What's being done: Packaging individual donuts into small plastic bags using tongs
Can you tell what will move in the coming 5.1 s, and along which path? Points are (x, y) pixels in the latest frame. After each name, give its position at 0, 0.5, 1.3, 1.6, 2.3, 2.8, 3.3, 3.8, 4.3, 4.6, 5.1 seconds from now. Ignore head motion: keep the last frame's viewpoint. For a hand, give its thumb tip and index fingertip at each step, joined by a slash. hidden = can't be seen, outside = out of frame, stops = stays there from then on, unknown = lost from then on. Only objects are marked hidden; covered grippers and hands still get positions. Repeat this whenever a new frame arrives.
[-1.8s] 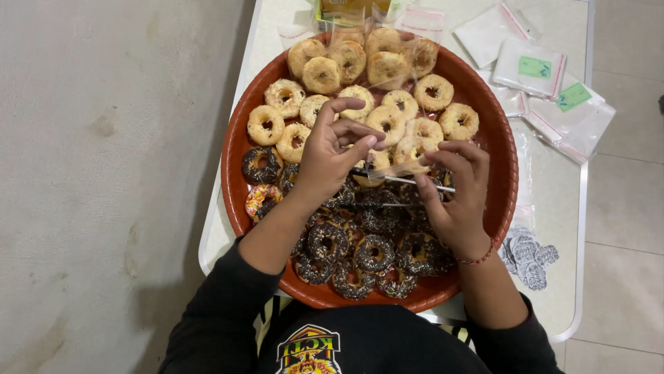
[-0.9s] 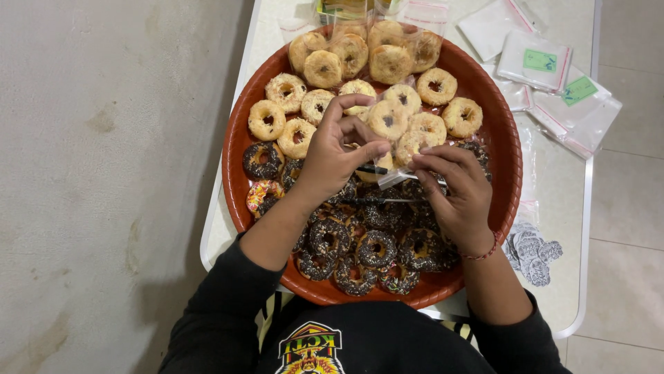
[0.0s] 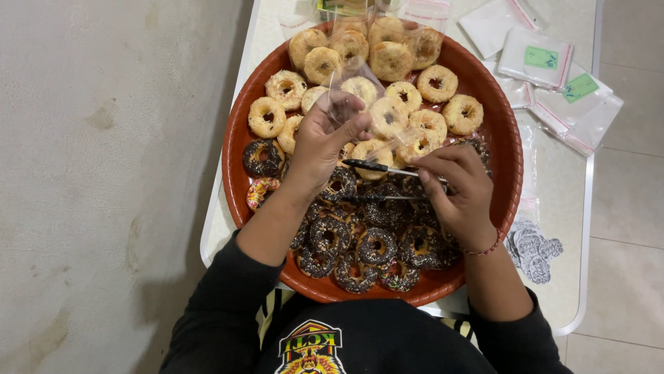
black-tipped metal tongs: (403, 185) (403, 185) (403, 185) (403, 185) (403, 185) (403, 185) (403, 185) (403, 185) (411, 187) (416, 183) (438, 179)
small clear plastic bag: (371, 112) (415, 167) (431, 153) (426, 155) (423, 165) (412, 154) (409, 159) (348, 110) (342, 107) (334, 107) (334, 109)
left hand: (367, 116)/(359, 105) (400, 169)/(399, 128) (388, 140)/(399, 123) (383, 135)/(393, 117) (386, 140)/(394, 117) (384, 151)/(384, 90) (400, 172)/(414, 120) (332, 99)/(336, 73) (318, 99)/(322, 72) (316, 98)/(319, 72) (313, 99)/(318, 73)
right hand: (419, 170)/(414, 156) (403, 182)/(405, 149) (425, 169)/(421, 151) (421, 168)/(418, 151) (417, 176)/(404, 151) (405, 187)/(407, 148) (397, 199)/(397, 155) (441, 198)/(439, 167) (425, 203)/(422, 171) (441, 205)/(441, 175) (468, 203)/(475, 170)

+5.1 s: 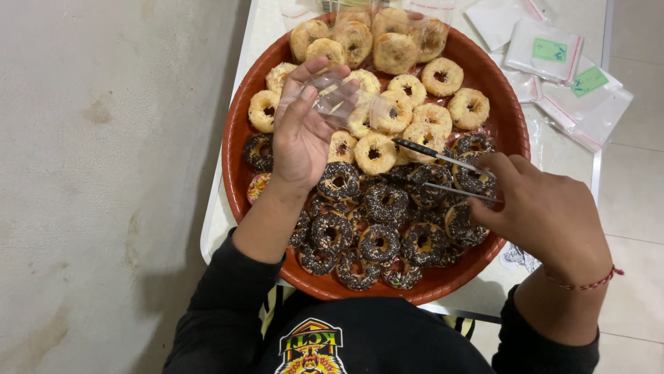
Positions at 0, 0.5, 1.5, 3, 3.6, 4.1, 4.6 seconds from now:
black-tipped metal tongs: (446, 175) (445, 174) (449, 172) (472, 156) (468, 150) (464, 149) (463, 148)
pale yellow donut: (375, 154) (375, 154) (374, 149) (391, 126) (391, 115) stops
left hand: (316, 90)/(321, 64) (316, 92)/(322, 64) (318, 93)/(321, 65) (325, 88)/(324, 66) (333, 96)/(331, 67) (336, 102)/(332, 66) (343, 102)/(337, 57)
right hand: (474, 199)/(481, 165) (467, 194)/(477, 163) (473, 193)/(486, 159) (489, 181)/(492, 149) (483, 174)/(483, 146) stops

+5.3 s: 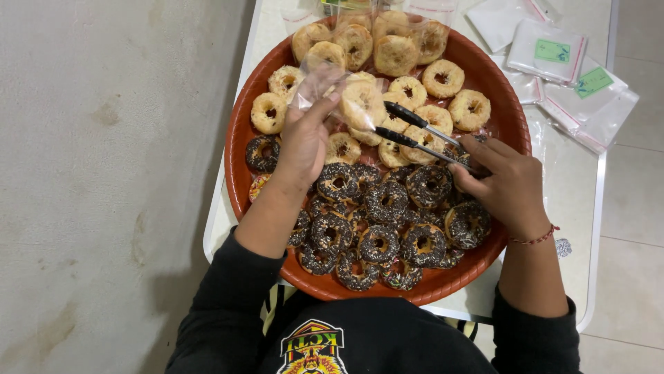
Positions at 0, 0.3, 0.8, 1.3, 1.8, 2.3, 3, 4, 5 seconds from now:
black-tipped metal tongs: (432, 140) (429, 138) (425, 137) (424, 136) (423, 138) (419, 140) (421, 142) (419, 140) (415, 144)
small clear plastic bag: (330, 93) (331, 90) (336, 80) (339, 82) (336, 86) (333, 86) (337, 89) stops
pale yellow donut: (363, 105) (362, 100) (360, 100) (358, 99) (354, 104) (347, 99) (349, 99) (348, 96) (346, 94)
left hand: (339, 96)/(334, 71) (339, 102)/(317, 70) (348, 101)/(341, 77) (349, 103)/(343, 81) (357, 100)/(344, 78) (347, 96)/(332, 73) (356, 103)/(338, 78) (359, 104)/(340, 78) (361, 107)/(341, 84)
right hand: (454, 164)/(461, 142) (451, 162)/(460, 141) (446, 162)/(455, 142) (446, 160)/(455, 140) (445, 160)/(453, 140) (446, 161)/(452, 146) (446, 162)/(450, 150) (443, 162)/(448, 144) (438, 165)/(444, 149)

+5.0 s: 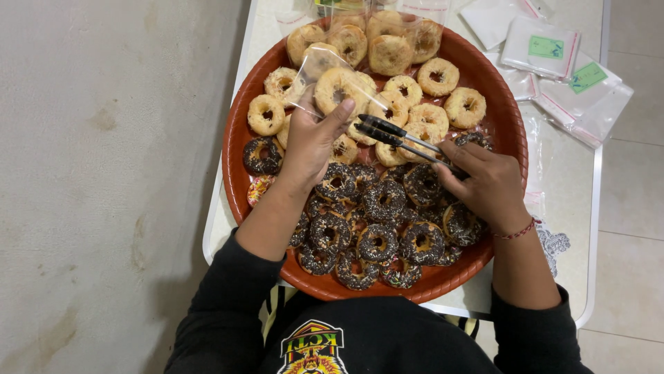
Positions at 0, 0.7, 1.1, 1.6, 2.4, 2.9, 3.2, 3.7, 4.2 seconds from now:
black-tipped metal tongs: (411, 142) (411, 141) (412, 142) (413, 139) (415, 140) (413, 147) (407, 156) (416, 160) (401, 158)
small clear plastic bag: (334, 87) (340, 89) (347, 94) (340, 92) (351, 96) (301, 80) (311, 80) (334, 91) (341, 94)
pale yellow donut: (340, 93) (345, 95) (347, 94) (335, 88) (346, 94) (293, 76) (304, 78) (328, 86) (335, 89)
left hand: (355, 106)/(336, 84) (366, 106)/(345, 83) (365, 115)/(351, 93) (360, 107)/(344, 92) (367, 117)/(352, 97) (322, 86)/(307, 71) (333, 92)/(316, 73) (350, 108)/(337, 89) (357, 112)/(340, 83)
right hand: (434, 163)/(439, 146) (439, 161)/(441, 145) (438, 161)/(441, 145) (439, 161)/(442, 143) (440, 160)/(444, 144) (437, 169)/(442, 144) (430, 174)/(435, 147) (445, 157)/(448, 143) (390, 133)/(386, 117)

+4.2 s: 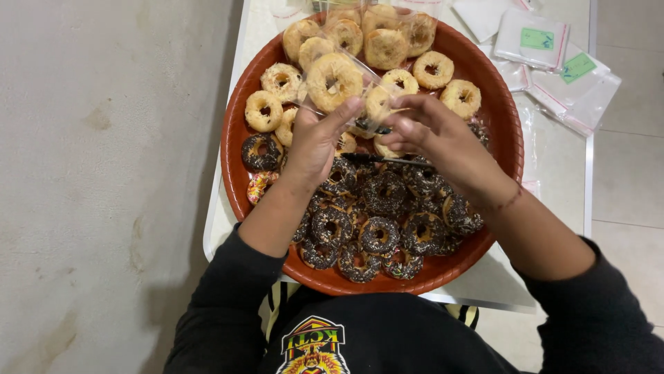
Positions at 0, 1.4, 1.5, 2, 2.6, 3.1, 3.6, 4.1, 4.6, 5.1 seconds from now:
small clear plastic bag: (340, 87) (356, 41) (358, 40) (369, 46) stops
pale yellow donut: (334, 82) (364, 52) (366, 51) stops
left hand: (357, 104)/(338, 77) (326, 87)/(312, 59) (326, 87)/(314, 61) (324, 87)/(313, 63) (327, 87)/(316, 65) (310, 91)/(297, 68) (315, 91)/(303, 66) (333, 104)/(324, 76) (330, 104)/(320, 75) (303, 100)/(288, 71)
right hand: (392, 123)/(386, 109) (375, 39)/(377, 33) (372, 46)/(377, 23) (426, 107)/(428, 106) (436, 136)/(439, 135) (422, 148)/(424, 148) (430, 143)/(435, 145) (432, 145)/(436, 146) (430, 149)/(433, 154) (565, 114)/(551, 105)

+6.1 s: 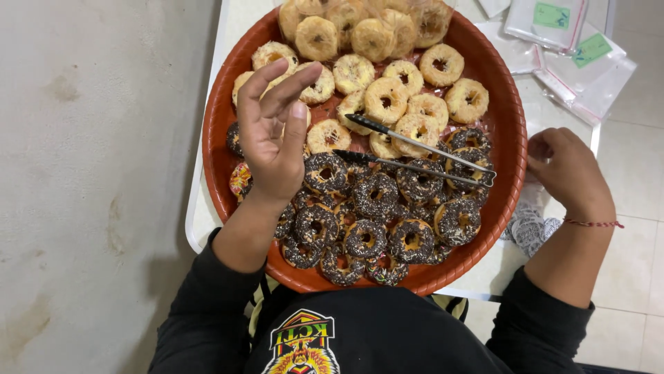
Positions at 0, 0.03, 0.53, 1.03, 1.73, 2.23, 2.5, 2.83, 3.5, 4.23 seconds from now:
black-tipped metal tongs: (417, 157) (417, 157) (417, 157) (417, 157) (417, 157) (417, 157) (417, 157) (417, 157) (417, 157) (453, 126)
small clear plastic bag: (532, 175) (532, 175) (536, 170) (579, 149) (423, 145) (422, 134) (417, 105) (393, 88) (362, 54) (353, 42)
left hand: (302, 106)/(287, 72) (302, 106)/(286, 72) (299, 105)/(285, 74) (328, 114)/(320, 70) (401, 132)/(391, 58) (398, 114)/(410, 103) (389, 98)/(399, 96) (376, 86)/(378, 76) (346, 67)/(350, 61) (332, 63)/(336, 54)
right hand: (524, 157)/(531, 156) (521, 159)/(532, 159) (536, 152)/(536, 150) (586, 136)/(599, 135) (495, 121)/(424, 133) (445, 142)/(454, 141) (615, 126)/(608, 129) (562, 157)/(561, 149) (460, 190)/(462, 149) (479, 161)/(495, 140)

